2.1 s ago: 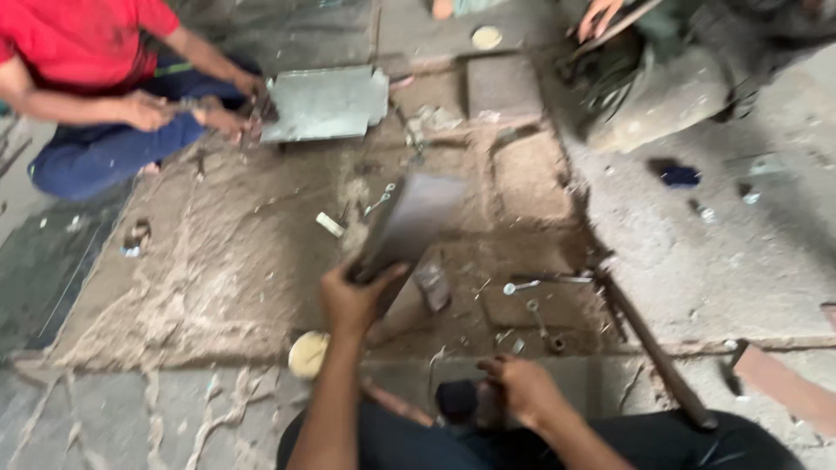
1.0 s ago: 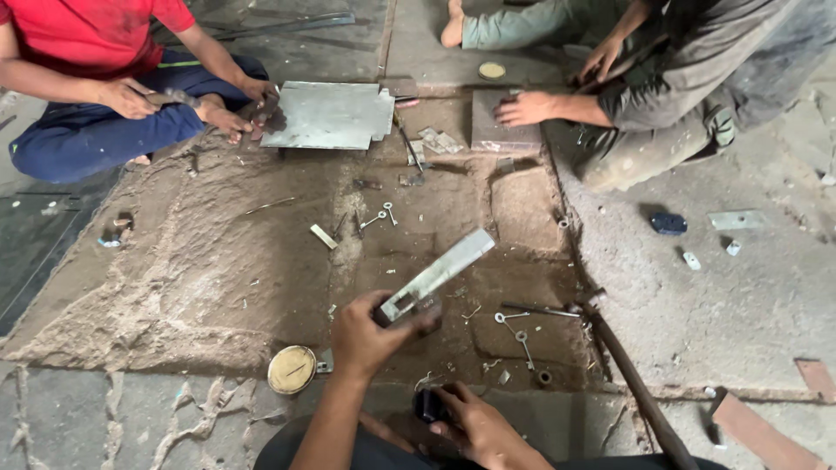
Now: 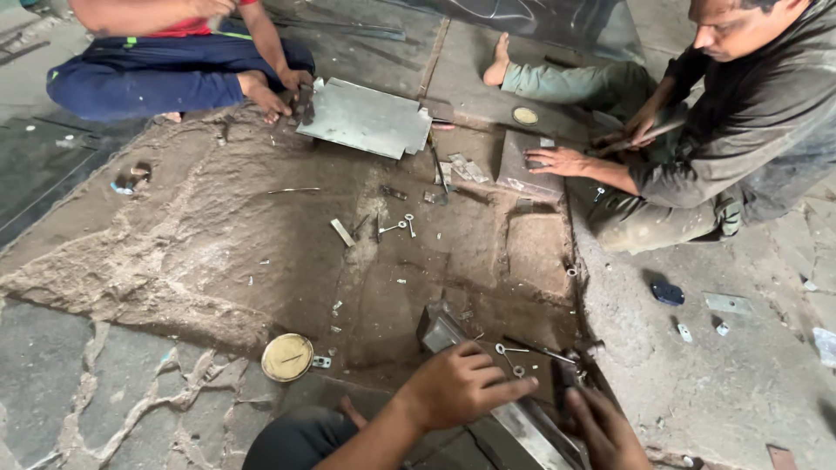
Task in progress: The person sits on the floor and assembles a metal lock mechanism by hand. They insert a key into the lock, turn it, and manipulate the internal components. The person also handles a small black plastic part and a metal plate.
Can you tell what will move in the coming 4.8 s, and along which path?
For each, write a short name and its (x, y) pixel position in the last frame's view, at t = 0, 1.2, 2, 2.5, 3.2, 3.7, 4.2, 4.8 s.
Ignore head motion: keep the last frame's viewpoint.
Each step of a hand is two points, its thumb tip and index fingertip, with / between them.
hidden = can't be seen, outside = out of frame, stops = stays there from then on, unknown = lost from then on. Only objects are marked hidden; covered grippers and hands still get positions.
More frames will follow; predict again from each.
folded sheet-metal casing with slot: (503, 398) (504, 427) stops
small black lock body: (566, 383) hidden (536, 429) stops
left hand: (502, 383)/(536, 377) (504, 408)/(524, 402) (497, 423)/(510, 395) (497, 432)/(504, 395) (489, 426)/(503, 392) (490, 430)/(502, 395) (496, 429)/(507, 395) (492, 418)/(511, 397)
right hand: (570, 389)/(562, 380) (536, 420)/(526, 407) (512, 442)/(517, 412) (516, 443)/(515, 419) (520, 455)/(511, 409) (519, 460)/(508, 418) stops

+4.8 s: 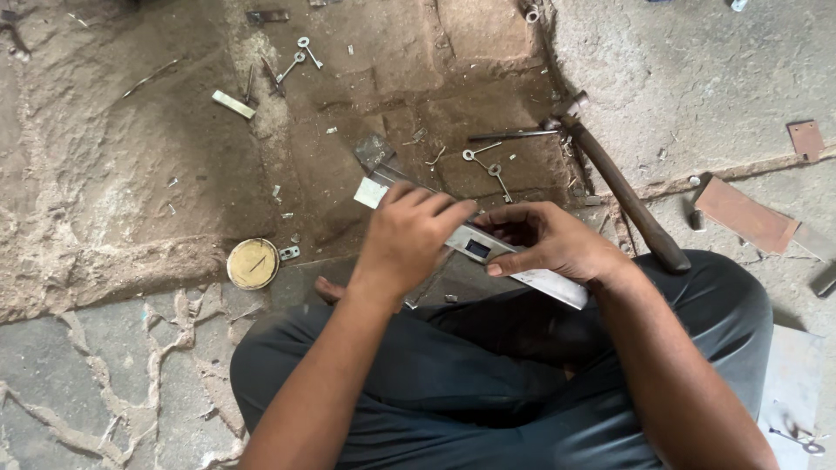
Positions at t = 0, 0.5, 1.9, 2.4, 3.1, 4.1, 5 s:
folded sheet-metal casing with slot: (470, 248) (473, 260) (472, 258) (491, 262) (424, 190) (366, 157) (372, 92)
small black lock body: (509, 232) (510, 239) (511, 238) (515, 241) (619, 144) (506, 224) (506, 224)
left hand: (453, 238)/(467, 209) (452, 254)/(468, 237) (457, 256)/(470, 242) (471, 270)/(479, 250) (402, 200)/(398, 171) (381, 189)/(342, 150) (381, 125)/(344, 89)
right hand: (494, 272)/(479, 224) (497, 280)/(481, 239) (495, 282)/(481, 241) (495, 261)/(489, 235) (619, 132)/(633, 117) (449, 250)/(455, 234) (452, 232)/(455, 222)

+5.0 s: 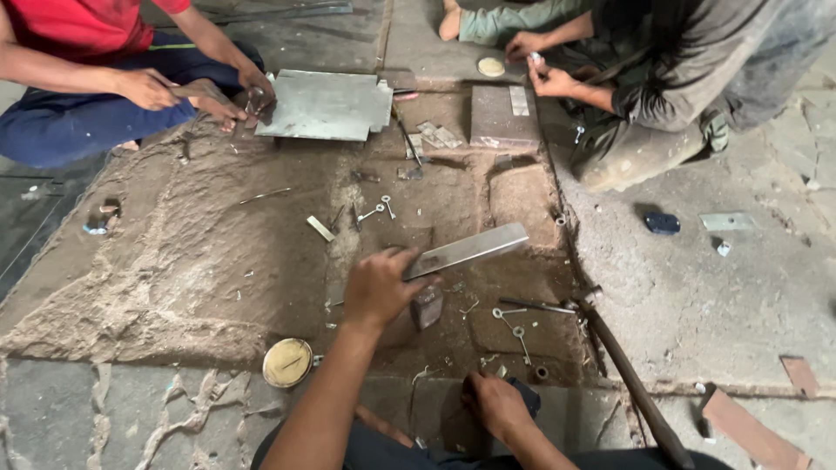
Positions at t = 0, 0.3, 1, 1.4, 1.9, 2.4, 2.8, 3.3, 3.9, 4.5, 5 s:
folded sheet-metal casing with slot: (438, 264) (434, 272) (429, 269) (434, 275) (434, 273) (432, 274) (439, 274) (434, 275) (437, 270) (443, 300) (440, 280)
thin metal hand file: hidden hidden (502, 378) (445, 250) (415, 262) (414, 260) (412, 264) (414, 255) (405, 248) (414, 274) (417, 260)
left hand: (439, 287)/(417, 257) (442, 294)/(420, 262) (424, 276)/(421, 260) (425, 283)/(421, 263) (413, 256)/(416, 272) (437, 286)/(419, 267) (447, 297)/(416, 272) (444, 295)/(418, 272) (440, 288)/(426, 276) stops
right hand: (467, 399)/(471, 391) (467, 396)/(472, 389) (498, 379)/(486, 374) (527, 248)/(523, 238) (470, 264)/(465, 251) (448, 268)/(445, 249) (437, 258)/(433, 259) (428, 248)/(423, 248) (430, 252)/(424, 253) (437, 269)/(439, 267) (444, 259)/(449, 257)

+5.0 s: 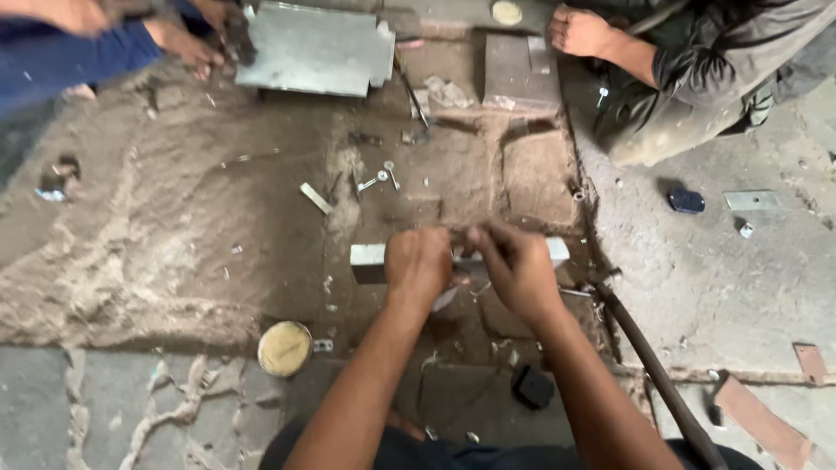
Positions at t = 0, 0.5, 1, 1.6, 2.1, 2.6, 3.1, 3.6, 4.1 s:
folded sheet-metal casing with slot: (458, 258) (455, 252) (457, 256) (462, 278) (457, 271) (462, 259) stops
thin metal hand file: (466, 249) (459, 242) (456, 246) (461, 266) (455, 257) (461, 249) (467, 250) (474, 256) (481, 249)
left hand: (458, 272)/(439, 257) (446, 256)/(440, 248) (442, 253)/(440, 254) (447, 262)/(446, 258) (456, 277)/(447, 257) (461, 281)/(450, 256) (449, 258)/(447, 265) (451, 265)/(450, 270) (462, 281)/(446, 264)
right hand: (480, 242)/(482, 239) (480, 235)/(471, 236) (476, 234)/(472, 232) (467, 237)/(458, 240) (469, 236)/(461, 235) (474, 233)/(464, 236) (484, 240)/(474, 244) stops

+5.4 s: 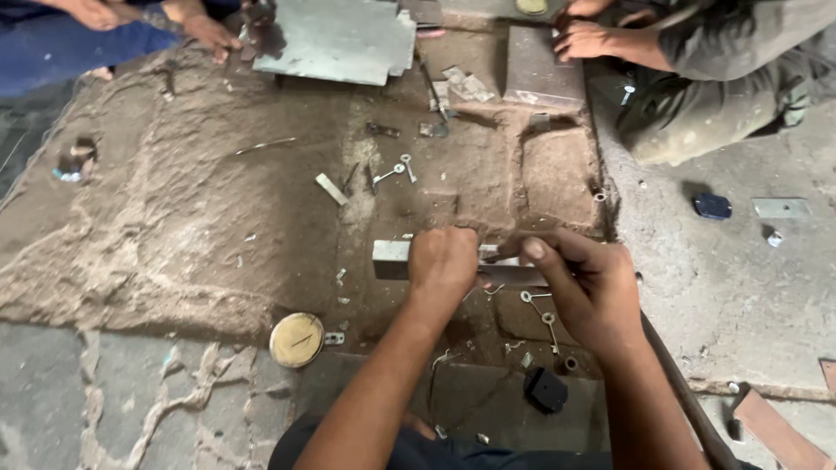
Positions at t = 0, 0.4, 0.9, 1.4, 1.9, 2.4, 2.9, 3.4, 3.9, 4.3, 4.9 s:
folded sheet-metal casing with slot: (487, 264) (484, 253) (490, 240) (478, 258) (494, 267) (488, 264) (491, 263) (488, 253) (491, 253) (489, 268) (487, 275)
thin metal hand file: (507, 255) (484, 242) (499, 234) (513, 254) (513, 257) (510, 249) (498, 248) (502, 241) (506, 239) (491, 252) (503, 260)
left hand: (468, 251)/(464, 247) (469, 253)/(472, 247) (474, 249)/(468, 244) (465, 240)/(467, 244) (469, 238)/(470, 244) (476, 263)/(465, 251) (472, 253)/(470, 252) (479, 259)/(472, 252) (483, 269)/(471, 252) (476, 249)/(474, 249) (476, 257)/(468, 250)
right hand: (517, 242)/(503, 241) (500, 236)/(494, 237) (525, 237)/(519, 225) (522, 243)/(514, 245) (516, 235)/(512, 227) (521, 229)/(515, 233) (515, 229)/(508, 233) (518, 232)/(508, 231) (512, 225)/(506, 227) (510, 236)/(501, 239) (513, 236)/(500, 240)

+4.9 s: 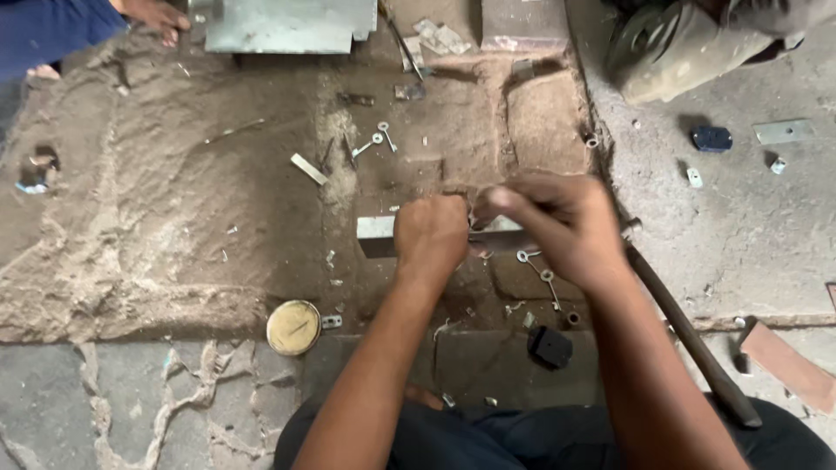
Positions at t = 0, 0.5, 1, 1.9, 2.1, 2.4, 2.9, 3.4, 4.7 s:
folded sheet-metal casing with slot: (475, 234) (481, 226) (483, 214) (487, 211) (486, 205) (488, 206) (480, 198) (479, 200) (420, 116)
thin metal hand file: (482, 219) (480, 207) (472, 201) (492, 213) (480, 200) (476, 202) (491, 202) (497, 199) hidden
left hand: (462, 216)/(453, 209) (459, 197)/(461, 201) (459, 193)/(461, 197) (475, 216)/(470, 203) (464, 202)/(463, 200) (464, 206)/(462, 201) (457, 200)/(456, 199) (454, 188)/(455, 194) (426, 177)/(386, 172)
right hand: (490, 192)/(478, 197) (492, 185)/(485, 194) (491, 186)/(486, 181) (512, 203)/(505, 195) (501, 195)/(496, 191) (497, 195)/(493, 194) (502, 198)/(500, 191) (506, 187)/(503, 183) (586, 163)/(586, 146)

